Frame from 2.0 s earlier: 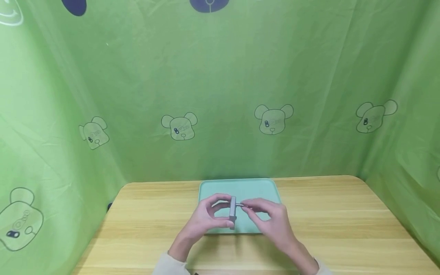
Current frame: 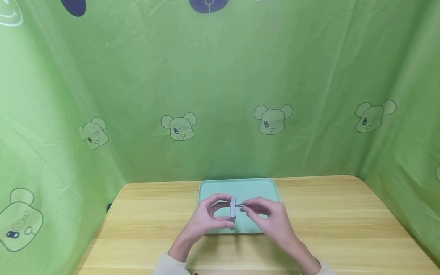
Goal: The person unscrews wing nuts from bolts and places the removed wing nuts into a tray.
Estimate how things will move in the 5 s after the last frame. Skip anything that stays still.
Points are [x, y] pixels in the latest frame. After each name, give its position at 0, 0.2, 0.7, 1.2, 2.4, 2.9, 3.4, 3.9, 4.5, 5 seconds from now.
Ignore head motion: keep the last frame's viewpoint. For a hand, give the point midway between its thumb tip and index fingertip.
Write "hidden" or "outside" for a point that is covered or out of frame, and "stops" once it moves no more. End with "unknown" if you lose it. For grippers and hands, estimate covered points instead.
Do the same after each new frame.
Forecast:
right hand: [253, 206] [253, 207] [252, 208] [257, 200] [253, 207] [253, 210] [258, 197] [255, 205] stops

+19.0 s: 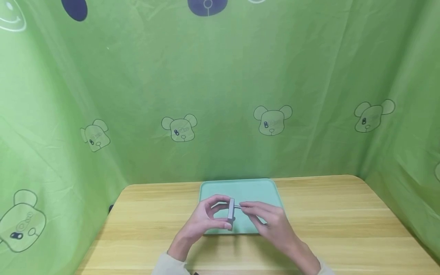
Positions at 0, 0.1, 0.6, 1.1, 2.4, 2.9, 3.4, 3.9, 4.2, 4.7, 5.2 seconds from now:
right hand: [253, 210] [253, 210] [253, 205] [256, 204] [256, 207] [254, 208] [254, 209] [254, 210] [252, 207] [257, 201] [256, 203]

